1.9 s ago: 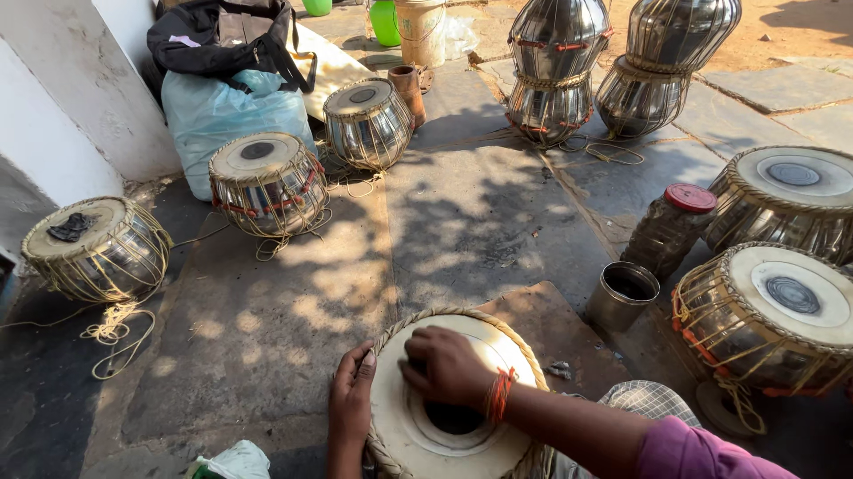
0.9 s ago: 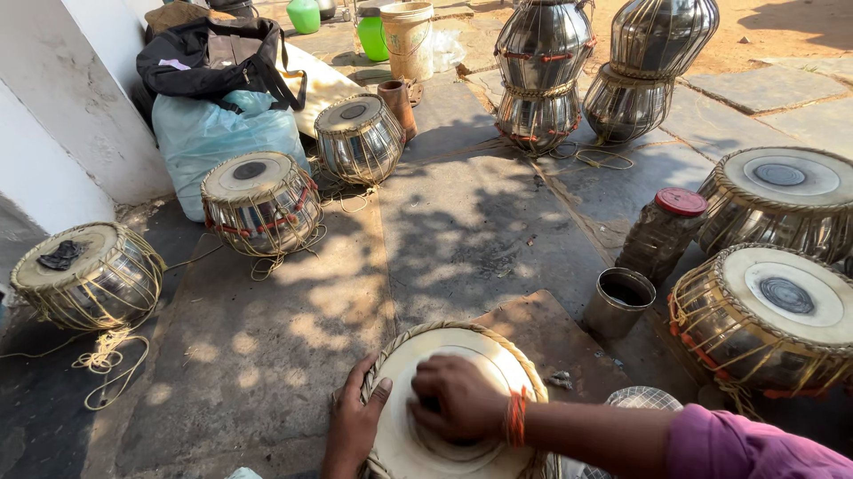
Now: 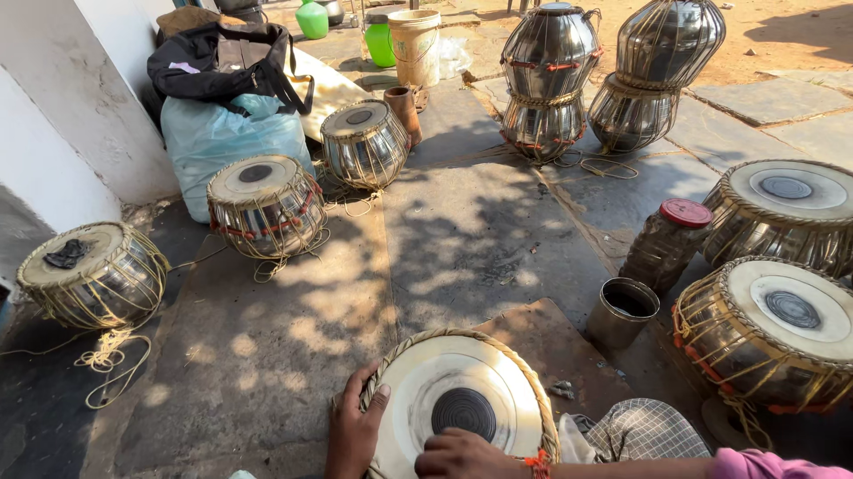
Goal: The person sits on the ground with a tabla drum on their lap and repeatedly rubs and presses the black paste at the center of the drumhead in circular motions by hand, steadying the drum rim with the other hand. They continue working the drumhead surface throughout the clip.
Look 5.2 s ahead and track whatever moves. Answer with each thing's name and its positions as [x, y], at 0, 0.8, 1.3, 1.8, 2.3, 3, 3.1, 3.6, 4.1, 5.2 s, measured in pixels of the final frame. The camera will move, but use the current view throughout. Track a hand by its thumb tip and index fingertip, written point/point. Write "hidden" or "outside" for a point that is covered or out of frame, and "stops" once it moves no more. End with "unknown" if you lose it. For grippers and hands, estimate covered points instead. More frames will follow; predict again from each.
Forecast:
small dark polishing stone: hidden hidden [446, 446] [438, 399] [442, 372] [451, 465] [439, 399] [427, 372] [413, 403] [398, 404]
right hand: [423, 461]/[437, 451] [424, 452]/[446, 442] [427, 441]/[448, 433] [427, 411]/[445, 402] [424, 397]/[444, 389] [432, 458]/[455, 444] [426, 410]/[449, 405] [412, 403]/[432, 395] [401, 412]/[426, 406] [390, 422]/[401, 411]

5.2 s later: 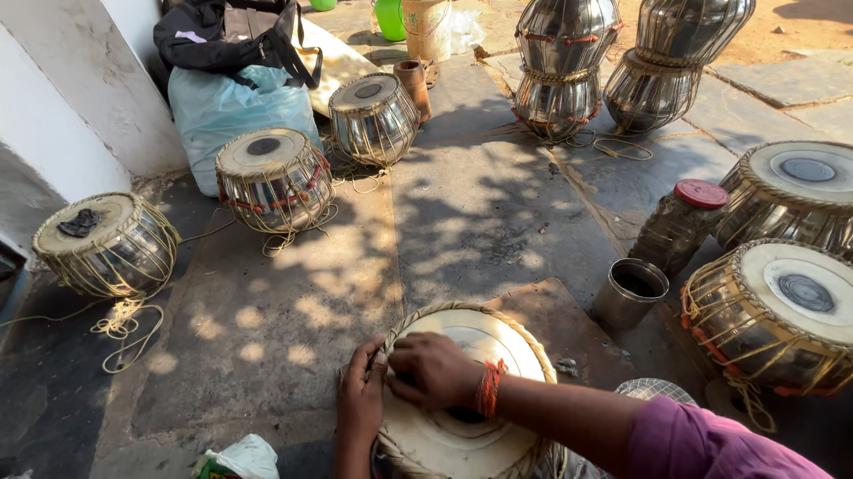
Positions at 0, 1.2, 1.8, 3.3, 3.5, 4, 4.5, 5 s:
tabla drum with cream head and black center: [467, 394] [463, 390] [460, 393] [473, 389] [470, 389] [477, 401] [479, 406] [474, 407]
small dark polishing stone: [404, 377] [407, 428] [400, 366] [412, 379] [412, 382] [415, 444] [418, 401] [414, 345]
left hand: [380, 355]/[379, 339] [353, 349]/[377, 344] [353, 350]/[376, 343] [368, 344]/[385, 338] stops
right hand: [395, 394]/[406, 383] [392, 427]/[410, 415] [388, 388]/[408, 382] [397, 387]/[417, 378] [399, 393]/[419, 383] [400, 433]/[420, 420] [398, 402]/[419, 392] [401, 366]/[423, 362]

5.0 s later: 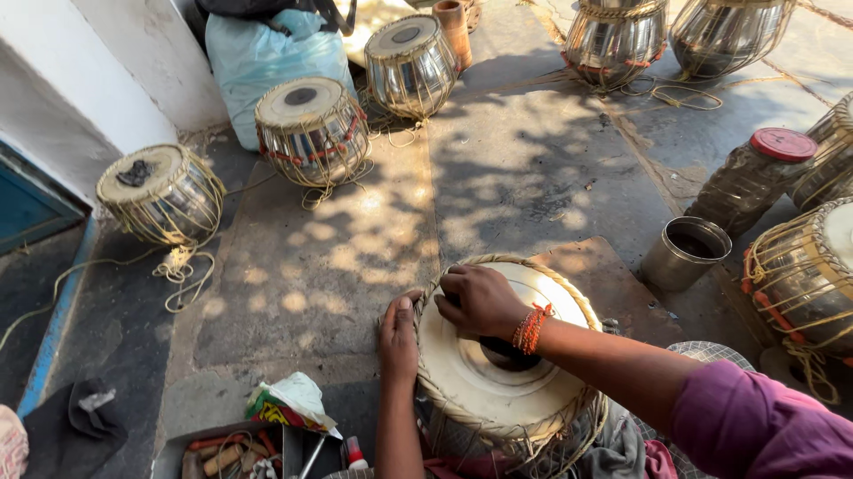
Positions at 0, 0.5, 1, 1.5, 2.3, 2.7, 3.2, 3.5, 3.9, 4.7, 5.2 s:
small dark polishing stone: [452, 299] [458, 302] [467, 333] [484, 378] [488, 338] [490, 327] [508, 351] [510, 311] [505, 299] [505, 322] [499, 304]
right hand: [439, 319]/[461, 316] [442, 315]/[465, 313] [457, 334]/[478, 329] [469, 363]/[491, 354] [473, 344]/[495, 339] [477, 334]/[495, 328] [494, 356]/[499, 331] [495, 328]/[512, 322] [487, 318]/[503, 313] stops

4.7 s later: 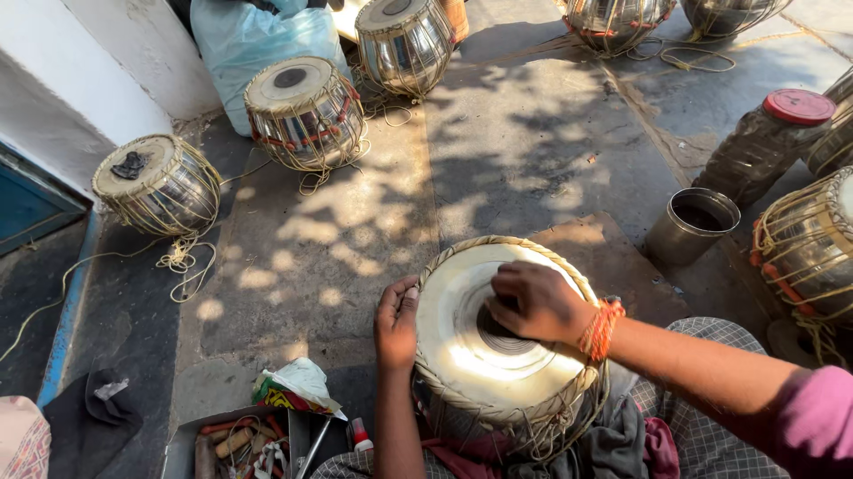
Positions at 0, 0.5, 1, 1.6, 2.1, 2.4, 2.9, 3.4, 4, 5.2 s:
small dark polishing stone: [505, 302] [499, 285] [501, 305] [517, 364] [508, 325] [501, 343] [500, 378] [496, 346] [479, 276] [465, 349]
right hand: [488, 310]/[498, 298] [486, 304]/[503, 297] [487, 314]/[499, 305] [493, 356]/[508, 348] [493, 329]/[510, 323] [487, 337]/[501, 330] [481, 363]/[495, 353] [476, 353]/[493, 342] [461, 292]/[476, 286] [448, 349]/[471, 341]

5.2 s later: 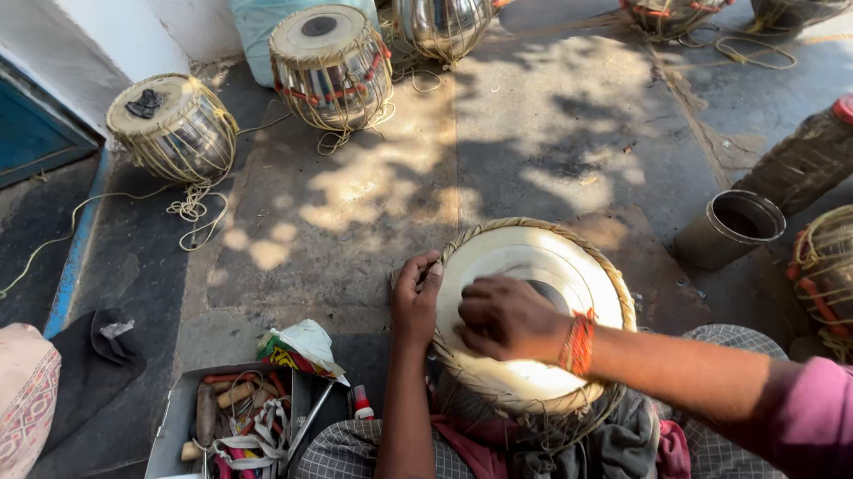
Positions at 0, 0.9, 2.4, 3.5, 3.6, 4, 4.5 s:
tabla drum with cream head and black center: [532, 327] [534, 329] [529, 330] [521, 310] [519, 309] [522, 299] [519, 307]
small dark polishing stone: [477, 331] [480, 319] [471, 267] [468, 341] [477, 339] [515, 333] [500, 308]
left hand: [436, 268]/[437, 257] [440, 267]/[440, 256] [438, 262]/[443, 251] [429, 256]/[425, 257] [429, 257]/[420, 263] [462, 267]/[436, 238] [448, 269]/[432, 241]
right hand: [460, 329]/[485, 324] [460, 321]/[485, 317] [453, 280]/[469, 274] [456, 319]/[475, 313] [460, 304]/[480, 298] [499, 319]/[509, 310] [489, 307]/[504, 298]

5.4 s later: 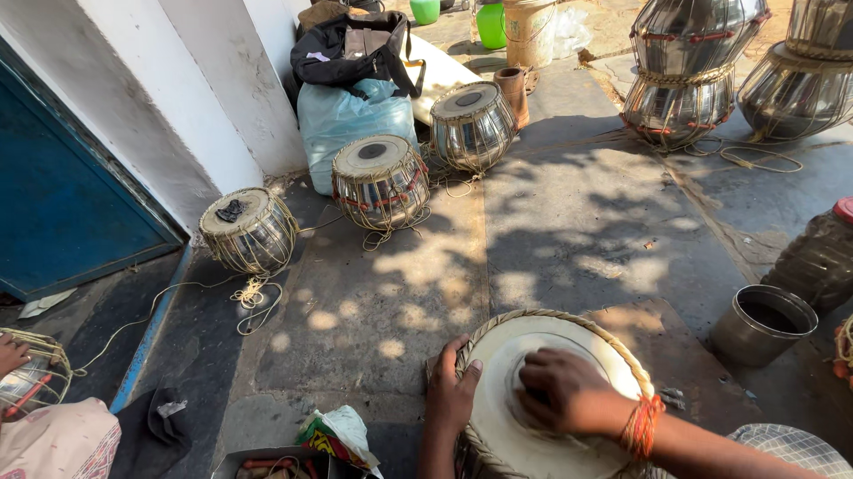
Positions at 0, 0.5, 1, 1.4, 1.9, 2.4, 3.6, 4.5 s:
tabla drum with cream head and black center: [554, 398] [556, 404] [538, 408] [528, 408] [548, 421] [555, 423] stops
small dark polishing stone: [536, 394] [546, 375] [545, 377] [543, 379] [542, 382] hidden [547, 381] [551, 395]
right hand: [524, 393]/[546, 391] [528, 387]/[543, 381] [523, 381]/[547, 375] [514, 367]/[542, 367] [520, 390]/[549, 384] [534, 429]/[555, 416] [529, 387]/[556, 383] [532, 400]/[556, 393]

